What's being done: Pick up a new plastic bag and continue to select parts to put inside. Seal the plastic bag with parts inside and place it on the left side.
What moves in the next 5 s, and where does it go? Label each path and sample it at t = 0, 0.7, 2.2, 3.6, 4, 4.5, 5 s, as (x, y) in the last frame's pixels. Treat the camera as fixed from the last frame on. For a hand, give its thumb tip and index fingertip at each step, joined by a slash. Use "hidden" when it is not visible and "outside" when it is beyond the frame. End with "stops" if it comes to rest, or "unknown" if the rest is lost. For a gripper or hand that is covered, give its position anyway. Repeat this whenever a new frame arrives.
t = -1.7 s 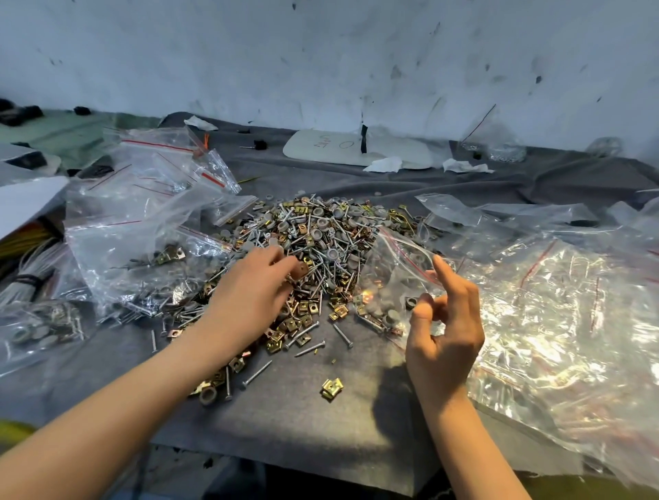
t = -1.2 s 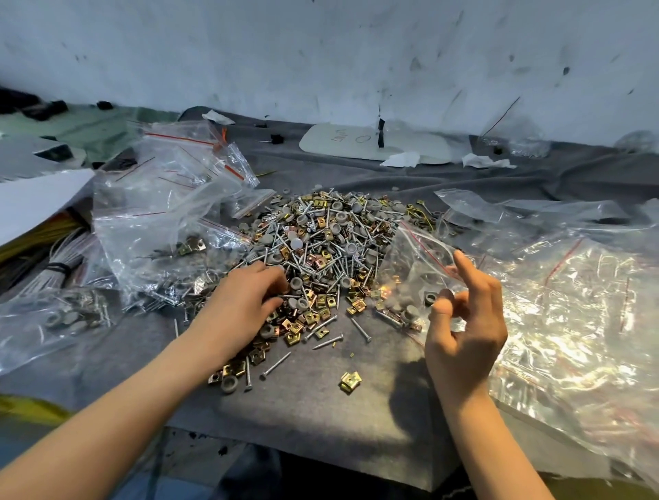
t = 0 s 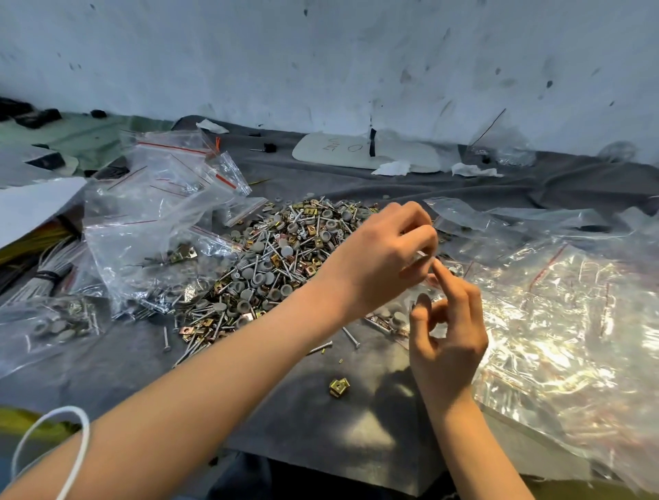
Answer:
clear zip bag with screws, clips and gray caps: (402, 304) (388, 302) (376, 321) (375, 322) (377, 321) (372, 326) (386, 320)
left hand: (423, 256)/(418, 249) (360, 266)/(372, 262) (385, 282)/(380, 280) (384, 284)/(365, 286) (380, 282)/(356, 286) (393, 290)/(377, 300) (388, 307)/(401, 299)
right hand: (426, 294)/(432, 263) (425, 286)/(426, 260) (381, 286)/(381, 280) (393, 285)/(405, 280) (413, 286)/(435, 284) (394, 300)/(394, 302) (425, 266)/(410, 266)

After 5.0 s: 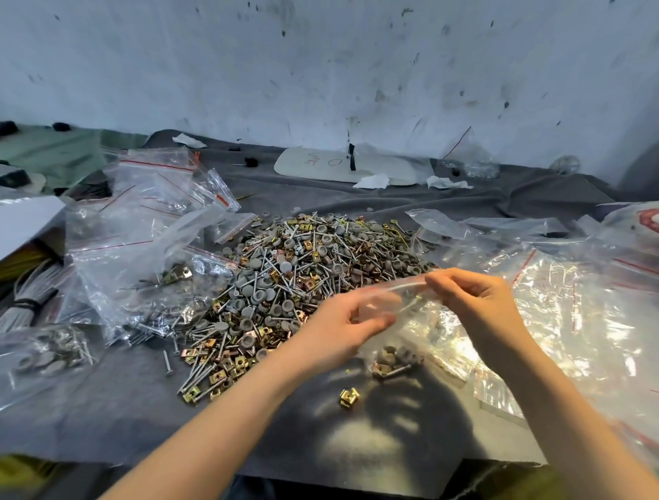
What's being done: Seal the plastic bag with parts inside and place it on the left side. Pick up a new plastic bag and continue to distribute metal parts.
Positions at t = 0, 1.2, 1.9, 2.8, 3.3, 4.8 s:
clear zip bag with screws, clips and gray caps: (396, 330) (155, 208) stops
clear zip bag with red seal: hidden (423, 321) (435, 361) (320, 421) (332, 417) (334, 416)
interlocked brass clips: (349, 397) (349, 397) (349, 397) (355, 348) (358, 325) (357, 327)
left hand: (392, 317)/(403, 309) (413, 344)/(426, 332) (408, 342)/(402, 353) (366, 344)/(365, 341) (366, 336)/(364, 327) (361, 337)/(372, 319)
right hand: (427, 277)/(413, 277) (423, 332)/(425, 341) (429, 318)/(437, 332) (363, 321)/(369, 318) (366, 340)/(363, 317) (361, 340)/(372, 324)

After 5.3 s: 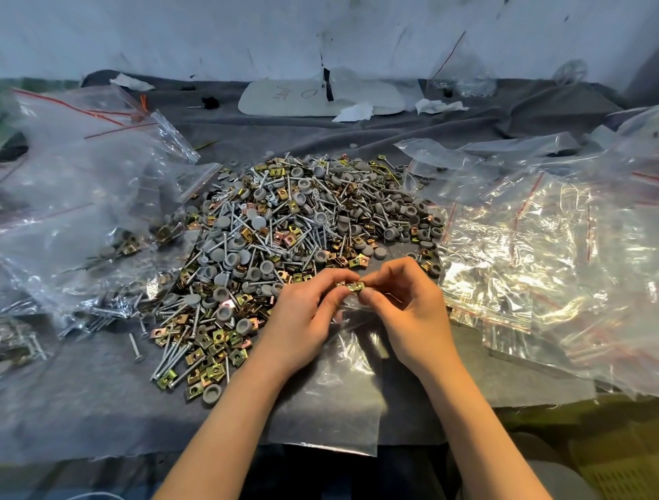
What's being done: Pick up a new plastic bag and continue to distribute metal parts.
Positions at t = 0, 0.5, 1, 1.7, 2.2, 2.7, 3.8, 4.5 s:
clear zip bag with red seal: (329, 379) (330, 378) (345, 362) (329, 367) (340, 362) (352, 353) (363, 338) (369, 338)
interlocked brass clips: (354, 287) (352, 286) (409, 266) hidden hidden hidden (338, 392) (338, 379)
left hand: (344, 286)/(359, 274) (351, 291)/(356, 275) (330, 274)/(343, 275) (355, 281)/(354, 295) (342, 293)/(358, 288) (342, 289)/(356, 288) (327, 273)/(329, 272) (336, 283)/(344, 273)
right hand: (360, 291)/(373, 282) (356, 295)/(370, 282) (409, 272)/(411, 256) (353, 275)/(354, 282) (363, 279)/(352, 281) (396, 250)/(352, 259) (366, 288)/(358, 281) (383, 216)/(376, 204)

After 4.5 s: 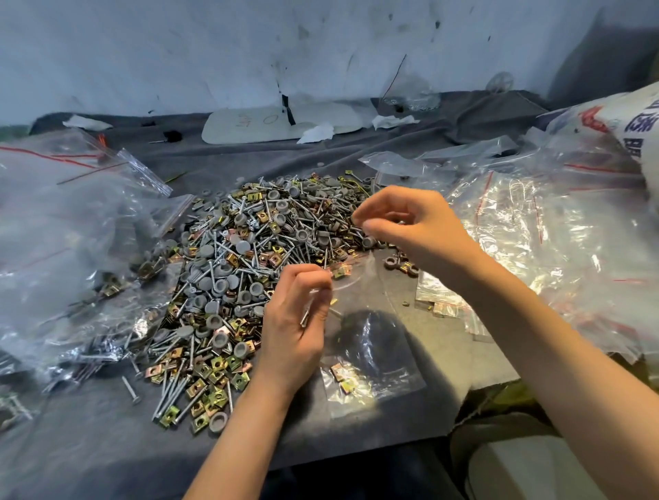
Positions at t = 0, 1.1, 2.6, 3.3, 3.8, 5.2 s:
clear zip bag with red seal: (366, 340) (365, 337) (351, 332) (343, 323) (340, 323) (350, 322)
interlocked brass clips: (344, 381) (346, 380) (341, 379) (341, 373) (339, 375) (341, 366)
left hand: (327, 293)/(334, 283) (319, 288)/(324, 280) (310, 284)/(313, 282) (295, 279)/(300, 271) (291, 278)/(296, 272) (305, 279)/(310, 266)
right hand: (362, 226)/(354, 216) (332, 243)/(327, 236) (357, 232)/(357, 231) (363, 252)/(361, 249) (358, 250)/(360, 251) (321, 249)/(315, 243)

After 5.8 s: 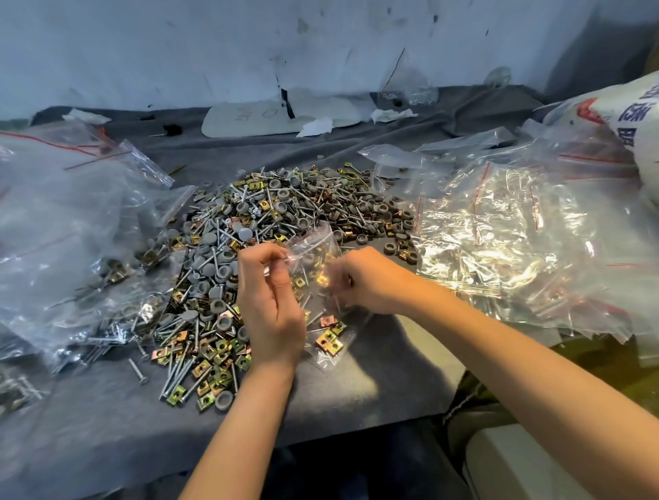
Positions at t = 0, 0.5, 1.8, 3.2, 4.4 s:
clear zip bag with red seal: (324, 297) (338, 293) (331, 281) (326, 285) (324, 277)
interlocked brass clips: (329, 343) (331, 339) (329, 326) stops
left hand: (278, 260)/(284, 251) (309, 261)/(314, 255) (298, 260)/(305, 254) (292, 259)/(298, 249) (282, 261)/(291, 253)
right hand: (330, 303)/(334, 298) (320, 212)/(320, 213) (315, 202)/(312, 202) (286, 224)/(277, 213) (342, 249)/(331, 241)

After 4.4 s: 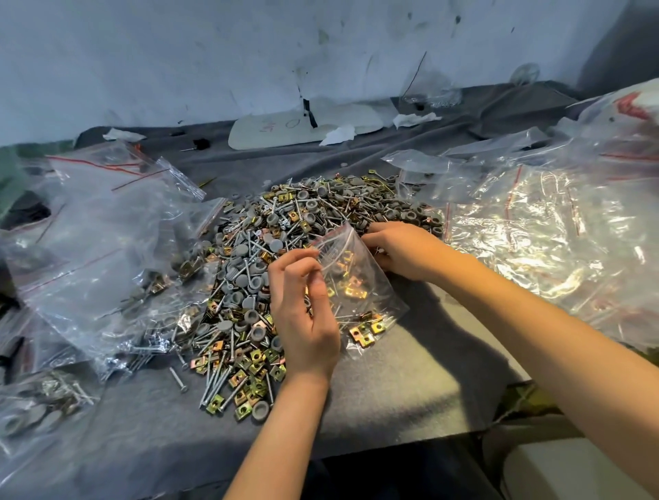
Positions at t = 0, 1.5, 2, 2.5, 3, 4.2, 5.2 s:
right hand: (370, 258)/(359, 250) (353, 205)/(344, 205) (349, 212)/(339, 197) (380, 268)/(372, 261) (374, 280)/(372, 279) (353, 215)/(343, 204) (404, 217)/(399, 215)

